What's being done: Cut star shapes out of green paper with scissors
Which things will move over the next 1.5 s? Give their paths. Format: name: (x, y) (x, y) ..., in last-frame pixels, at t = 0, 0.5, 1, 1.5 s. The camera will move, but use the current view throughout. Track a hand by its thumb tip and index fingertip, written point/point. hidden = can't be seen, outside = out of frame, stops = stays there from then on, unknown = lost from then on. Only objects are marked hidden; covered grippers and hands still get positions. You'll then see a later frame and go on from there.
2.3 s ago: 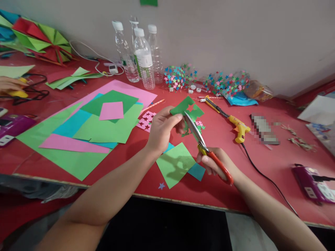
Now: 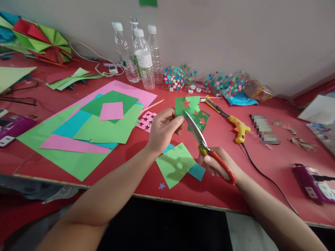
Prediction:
left hand: (182, 117)/(180, 124) (184, 118)/(182, 125) (183, 118)/(182, 125) (178, 112)/(177, 118)

